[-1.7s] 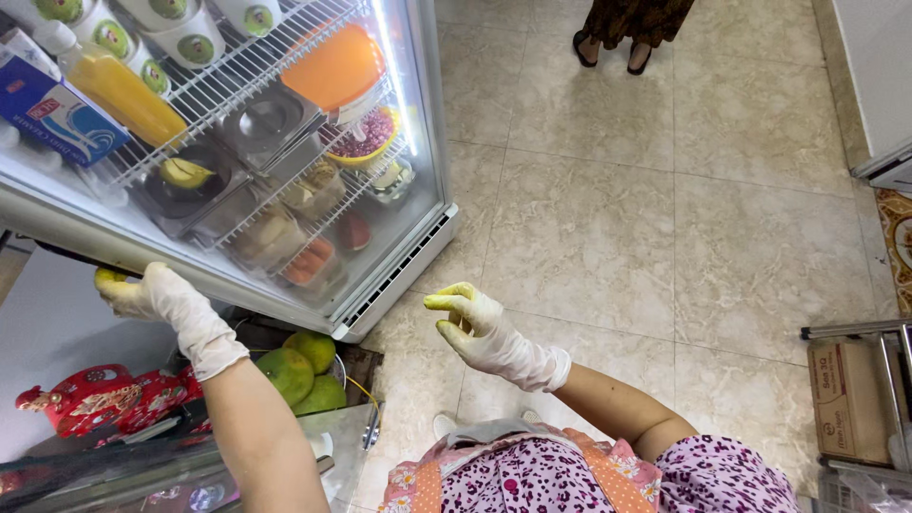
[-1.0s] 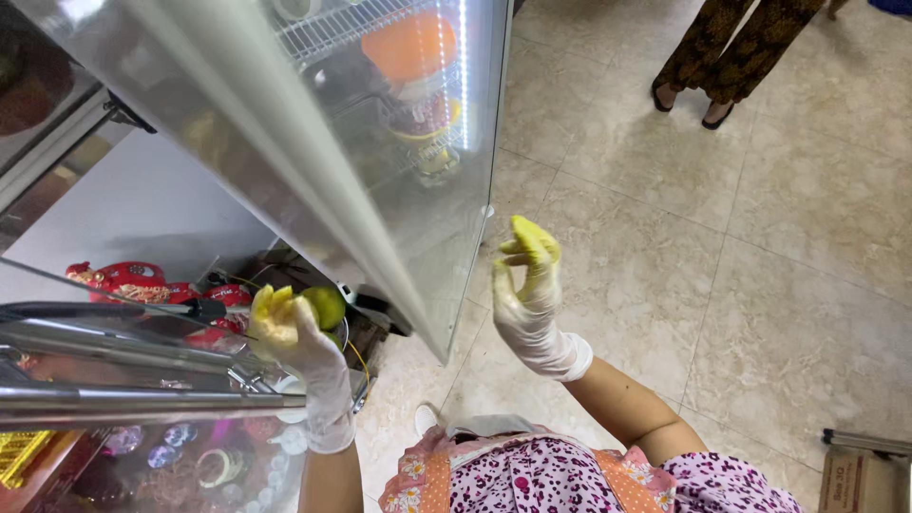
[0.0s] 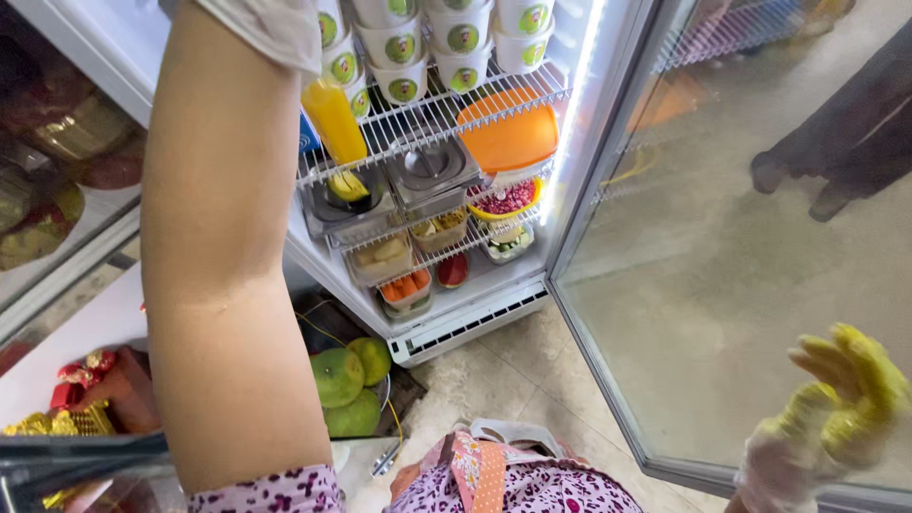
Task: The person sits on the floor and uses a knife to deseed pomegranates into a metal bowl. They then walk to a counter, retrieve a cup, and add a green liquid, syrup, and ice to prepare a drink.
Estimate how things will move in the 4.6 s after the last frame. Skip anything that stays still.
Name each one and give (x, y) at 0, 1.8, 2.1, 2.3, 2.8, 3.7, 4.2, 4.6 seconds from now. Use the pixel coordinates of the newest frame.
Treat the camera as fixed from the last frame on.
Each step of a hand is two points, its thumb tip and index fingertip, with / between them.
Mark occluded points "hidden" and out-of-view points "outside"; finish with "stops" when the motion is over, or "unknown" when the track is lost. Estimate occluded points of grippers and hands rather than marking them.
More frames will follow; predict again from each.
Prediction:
glass fridge door: (741, 256) (569, 115) stops
clear plastic cup: hidden (417, 81) (405, 125) (402, 118) (406, 126) (427, 197) (443, 204) (456, 189)
plastic pitcher of green juice: hidden hidden hidden hidden (595, 47) (545, 207) (553, 217) (565, 199)
left hand: (467, 63)/outside (450, 118)/outside (435, 154)/(388, 39) (423, 146)/(376, 27) (429, 152)/(397, 24) (452, 225)/(436, 106) (457, 238)/(451, 127) (467, 224)/(465, 115)

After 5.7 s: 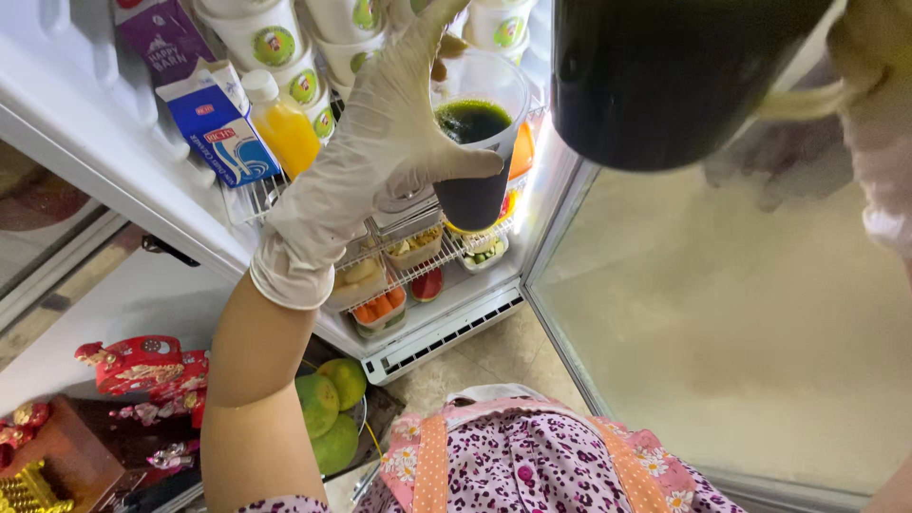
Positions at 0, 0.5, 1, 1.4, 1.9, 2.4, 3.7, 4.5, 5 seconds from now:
glass fridge door: (727, 278) (727, 278) (727, 278) outside outside (605, 438) outside hidden hidden
clear plastic cup: (475, 135) (421, 193) (425, 257) (503, 350) outside outside outside outside outside
plastic pitcher of green juice: (677, 78) outside outside hidden hidden hidden hidden hidden hidden
left hand: (494, 168)/outside (448, 228)/(384, 81) (441, 290)/(405, 175) (510, 382)/(501, 287) outside/(546, 490) outside outside unknown

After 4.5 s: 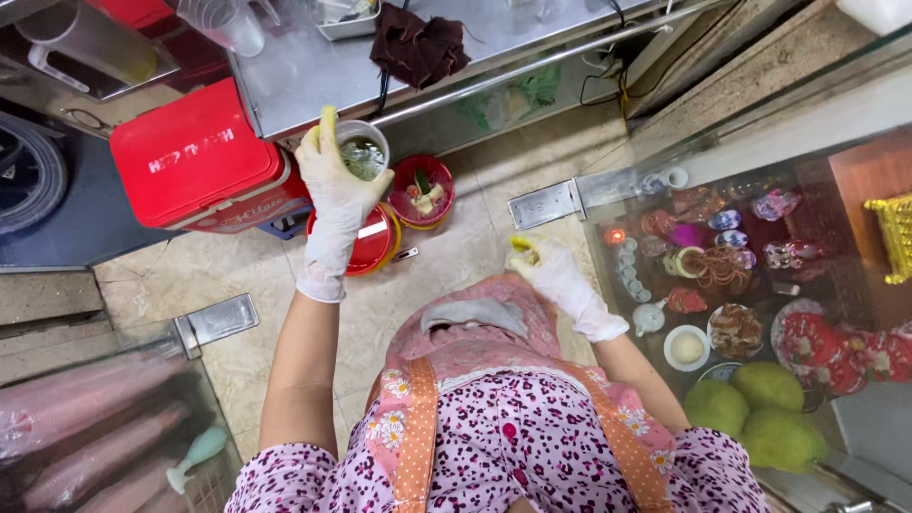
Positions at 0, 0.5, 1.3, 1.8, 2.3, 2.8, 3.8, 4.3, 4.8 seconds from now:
clear plastic cup: (361, 154) (323, 71) (302, 50) stops
translucent syrup squeeze bottle: hidden outside outside outside (558, 11) (359, 84) (294, 119) (286, 82) (289, 63)
small steel jigger: hidden hidden hidden (342, 5) (342, 5) (342, 5) (339, 4) (326, 35) (340, 32)
left hand: (389, 175)/(325, 111) (346, 75)/(265, 32) (391, 44)/(352, 1) (617, 32)/outside (555, 78)/(534, 9) (394, 141)/(343, 114) (328, 144)/(265, 147) (313, 112)/(263, 114) (310, 94)/(262, 94)
right hand: (515, 261)/(516, 239) outside outside outside outside (358, 61)/(356, 46) (341, 9)/outside (323, 40)/(313, 18) (337, 43)/(327, 19)

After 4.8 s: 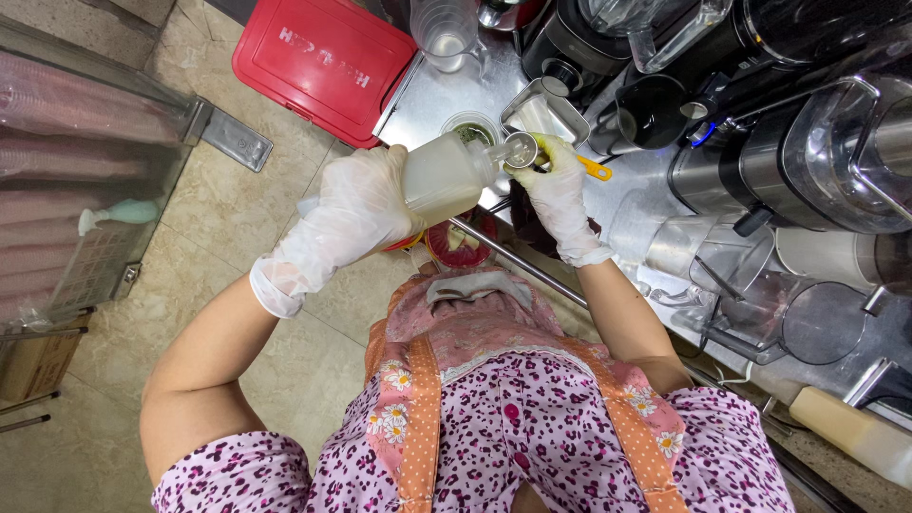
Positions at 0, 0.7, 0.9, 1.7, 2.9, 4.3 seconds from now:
translucent syrup squeeze bottle: (442, 177) (452, 170) (449, 173) (429, 180) (437, 201) outside
small steel jigger: (522, 151) (523, 151) (523, 148) (513, 138) (591, 128) (580, 150)
left hand: (427, 219)/(396, 173) (429, 215)/(403, 169) (424, 222)/(397, 172) (430, 229)/(402, 178) (435, 247)/(414, 189) (557, 233)/(570, 146)
right hand: (506, 165)/(521, 140) (510, 166)/(521, 141) (508, 164)/(520, 140) (518, 151)/(518, 127) (575, 137)/(599, 110) outside

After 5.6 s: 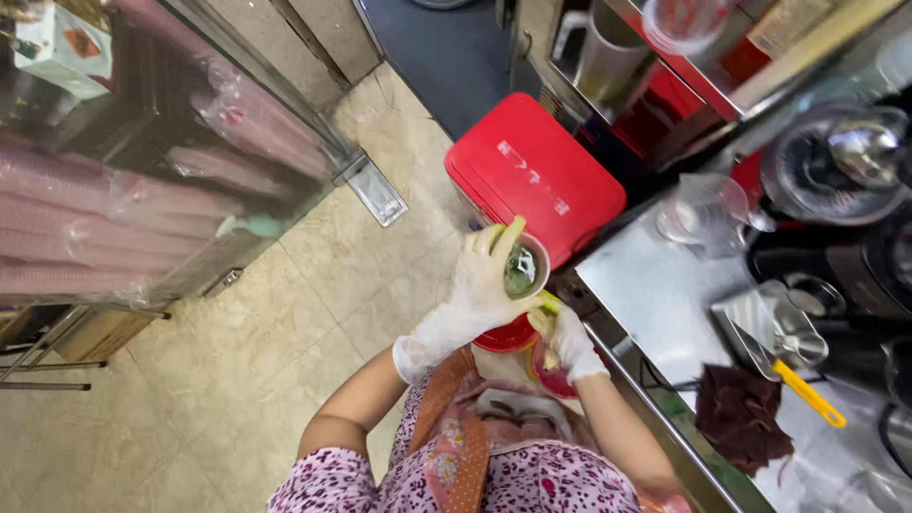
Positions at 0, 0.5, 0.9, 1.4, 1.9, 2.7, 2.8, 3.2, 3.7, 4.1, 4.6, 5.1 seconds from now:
clear plastic cup: (520, 268) (408, 232) (422, 228) (421, 213) (425, 212) (420, 218) (419, 219) (418, 219) (435, 205) (467, 195) (504, 196) (494, 191)
red cooler lid: (534, 174) (537, 187) (534, 185) (557, 165) (603, 133) stops
metal ice scoop: hidden hidden hidden (535, 233) (535, 233) (533, 247) (526, 235) (500, 205) (500, 203) (542, 202) (545, 198) (551, 194)
left hand: (538, 299)/(519, 218) (426, 272)/(408, 205) (437, 273)/(426, 207) (436, 262)/(422, 197) (437, 261)/(420, 200) (434, 266)/(414, 208) (434, 266)/(413, 208) (434, 267)/(414, 208) (451, 251)/(433, 190) (482, 239)/(469, 175) (515, 233)/(511, 167) (514, 229)/(500, 164)
right hand: (537, 289)/(524, 283) (515, 253)/(525, 242) (507, 255)/(506, 244) (557, 235)/(567, 226) (547, 215)/(554, 211) (539, 233)/(543, 234) (530, 226)/(534, 226) (515, 197)/(515, 194) (529, 191)/(522, 190) (587, 201)/(580, 200) (589, 206)/(588, 203) (611, 195)/(608, 192)

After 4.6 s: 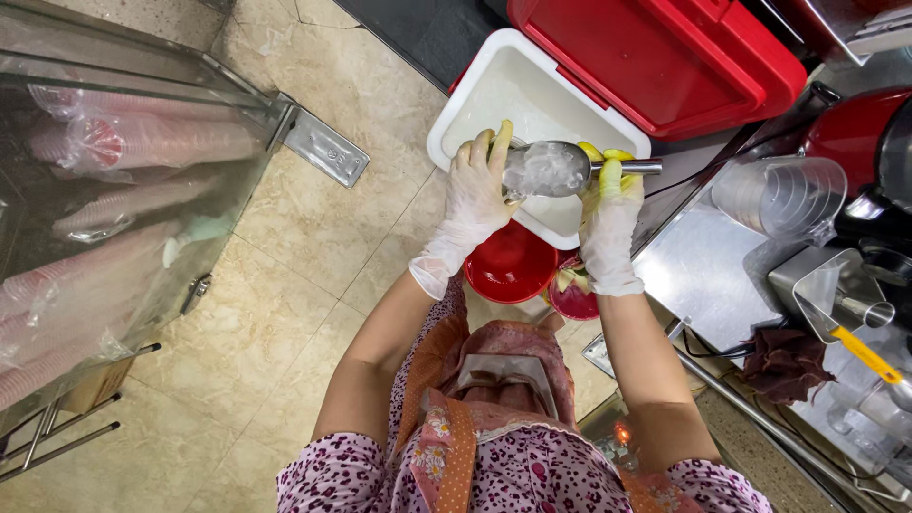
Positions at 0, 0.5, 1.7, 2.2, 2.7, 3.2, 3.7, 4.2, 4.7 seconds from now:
clear plastic cup: (506, 174) (497, 174) (541, 340) (682, 510) outside outside outside outside outside
left hand: (520, 199)/(503, 123) (520, 199)/(490, 127) (569, 347)/(508, 305) outside/(726, 490) outside outside outside outside outside
right hand: (612, 162)/(608, 153) (643, 149)/(636, 141) (596, 245)/(592, 165) (721, 400)/(713, 375) outside outside outside outside outside

